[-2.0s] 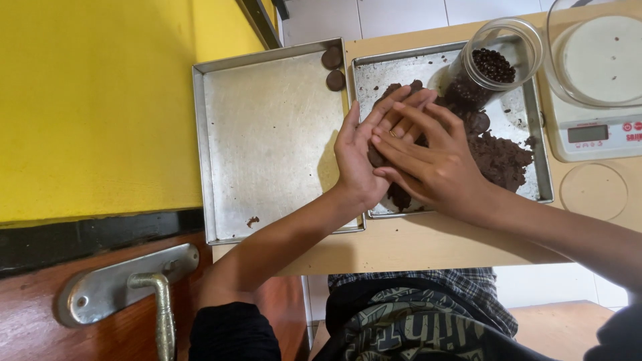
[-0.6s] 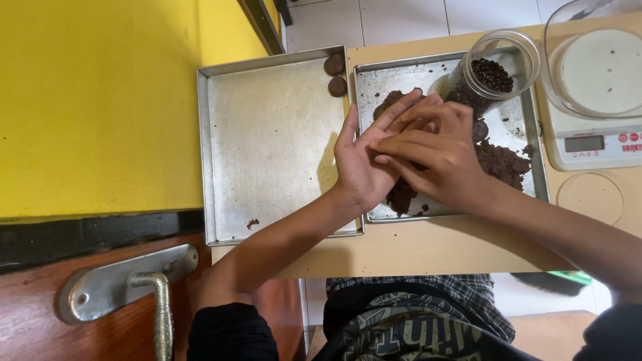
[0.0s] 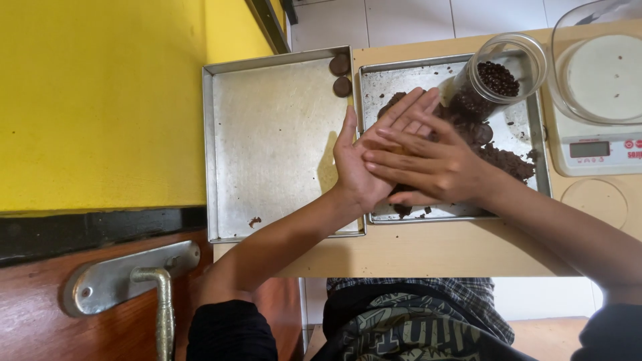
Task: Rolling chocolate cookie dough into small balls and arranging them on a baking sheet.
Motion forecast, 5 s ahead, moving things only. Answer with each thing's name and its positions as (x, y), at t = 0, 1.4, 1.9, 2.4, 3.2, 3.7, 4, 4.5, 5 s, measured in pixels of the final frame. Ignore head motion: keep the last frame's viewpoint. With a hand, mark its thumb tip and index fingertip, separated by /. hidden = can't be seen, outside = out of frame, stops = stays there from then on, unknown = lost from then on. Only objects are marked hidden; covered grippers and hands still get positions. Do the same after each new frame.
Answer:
small chocolate dough round: hidden hidden hidden (405, 140) (387, 158) (389, 161) (390, 163) stops
left hand: (351, 103)/(419, 92) (340, 101)/(438, 100) (341, 100)/(436, 98) (346, 100)/(433, 102) (342, 101)/(435, 99) (403, 108)/(471, 84) (370, 237)/(339, 157) (354, 95)/(443, 99) (353, 101)/(430, 99)
right hand: (388, 206)/(366, 170) (410, 200)/(390, 156) (390, 221)/(364, 161) (430, 180)/(398, 129) (397, 226)/(365, 172) (376, 209)/(348, 118) (373, 227)/(343, 130) (421, 136)/(379, 119) (396, 176)/(387, 165)

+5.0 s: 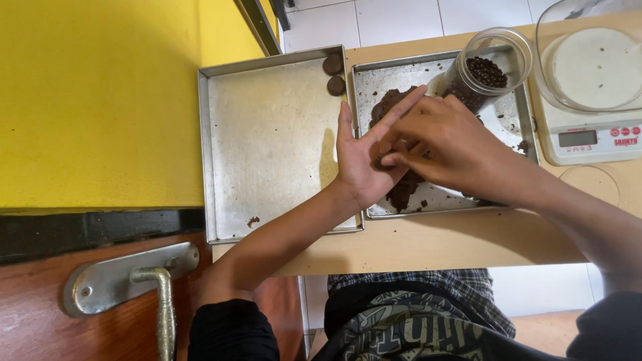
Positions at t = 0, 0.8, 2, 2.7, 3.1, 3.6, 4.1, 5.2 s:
small chocolate dough round: (381, 155) (337, 106) stops
small chocolate dough round: hidden hidden hidden hidden hidden hidden (378, 138) (360, 138)
left hand: (345, 95)/(420, 90) (419, 182)/(460, 182) (413, 180)/(458, 181) (336, 112)/(368, 126) (337, 112)/(367, 122) (334, 109)/(368, 111) (347, 102)/(398, 91) (332, 105)/(382, 98)
right hand: (391, 166)/(381, 156) (337, 96)/(338, 98) (357, 103)/(356, 115) (410, 129)/(399, 103) (418, 144)/(420, 122) (439, 127)/(438, 139) (382, 143)/(386, 133) (405, 127)/(403, 106)

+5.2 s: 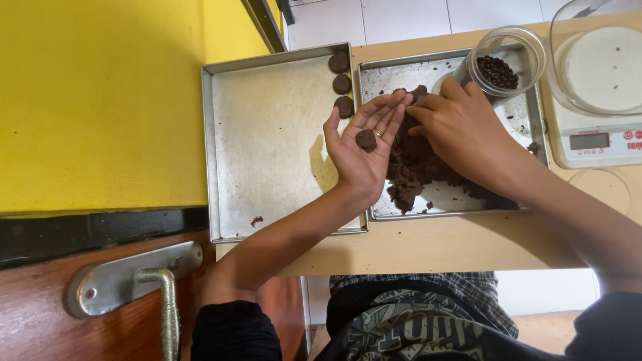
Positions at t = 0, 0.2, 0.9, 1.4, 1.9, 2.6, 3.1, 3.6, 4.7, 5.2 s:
small chocolate dough round: (366, 140) (366, 140) (365, 139) (366, 140) (370, 141) (377, 148) (376, 148) hidden hidden (378, 162)
left hand: (338, 107)/(389, 100) (334, 108)/(387, 98) (335, 108)/(386, 100) (341, 108)/(386, 104) (346, 108)/(392, 103) (355, 107)/(405, 106) (351, 107)/(395, 110) (346, 101)/(410, 91) (347, 95)/(414, 83) (344, 93)/(420, 86)
right hand: (412, 129)/(410, 107) (413, 127)/(417, 113) (421, 121)/(426, 118) (438, 117)/(421, 121) (411, 140)/(391, 138) (392, 126)/(390, 136) (374, 165)/(363, 135) (382, 148)/(370, 152) (376, 160)/(370, 150) (387, 160)/(370, 152)

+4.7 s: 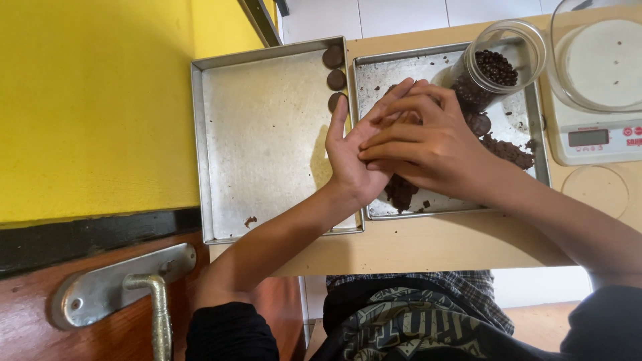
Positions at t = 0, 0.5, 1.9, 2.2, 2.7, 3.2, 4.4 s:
small chocolate dough round: hidden (373, 163) hidden hidden (378, 147) hidden (392, 122)
left hand: (341, 93)/(411, 82) (338, 91)/(417, 84) (336, 90)/(404, 80) (325, 91)/(404, 77) (348, 88)/(434, 88) (335, 87)/(437, 85) (339, 88)/(427, 90)
right hand: (370, 163)/(364, 152) (382, 161)/(365, 153) (371, 178)/(354, 160) (374, 196)/(356, 161) (367, 178)/(365, 129) (390, 226)/(364, 179) (397, 163)/(375, 88)

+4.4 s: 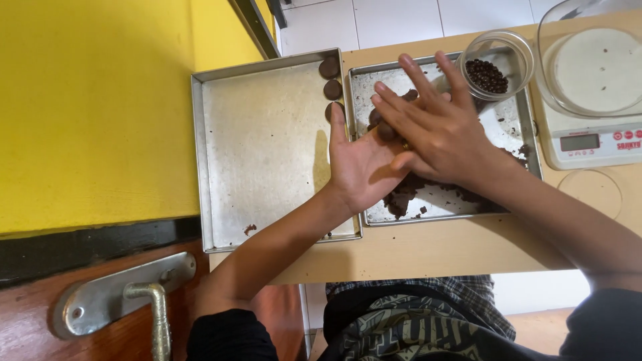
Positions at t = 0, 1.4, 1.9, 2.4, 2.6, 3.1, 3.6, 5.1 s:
small chocolate dough round: (386, 130) hidden (387, 167) (381, 166) (380, 150) (328, 130) (335, 135) hidden
left hand: (335, 99)/(420, 100) (336, 99)/(411, 88) (347, 99)/(436, 96) (330, 107)/(405, 94) (378, 120)/(386, 126) (426, 201)/(441, 205) (432, 180)/(456, 199) (342, 122)/(364, 132)
right hand: (392, 170)/(369, 98) (354, 227)/(317, 129) (442, 115)/(362, 85) (394, 169)/(384, 158) (387, 148)/(373, 127) (328, 124)/(321, 119) (338, 117)/(343, 123) (433, 134)/(426, 143)

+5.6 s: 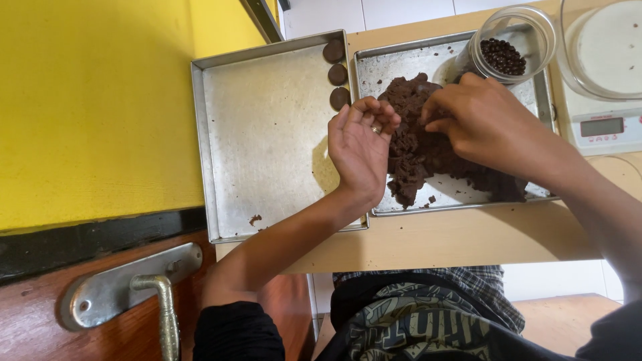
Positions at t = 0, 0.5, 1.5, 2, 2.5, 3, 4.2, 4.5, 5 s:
rough piece of chocolate dough: hidden (377, 142) (375, 150) (364, 138) stops
left hand: (345, 110)/(373, 106) (354, 98)/(411, 81) (354, 100)/(416, 90) (330, 105)/(386, 86) (325, 103)/(380, 81) (323, 102)/(378, 81) (326, 103)/(381, 85) stops
right hand: (432, 128)/(429, 122) (385, 161)/(377, 143) (381, 164)/(368, 148) (432, 119)/(416, 106) (403, 167)/(391, 149) (417, 155)/(409, 158) (460, 132)/(436, 137) (454, 116)/(430, 115) (438, 107)/(441, 111)

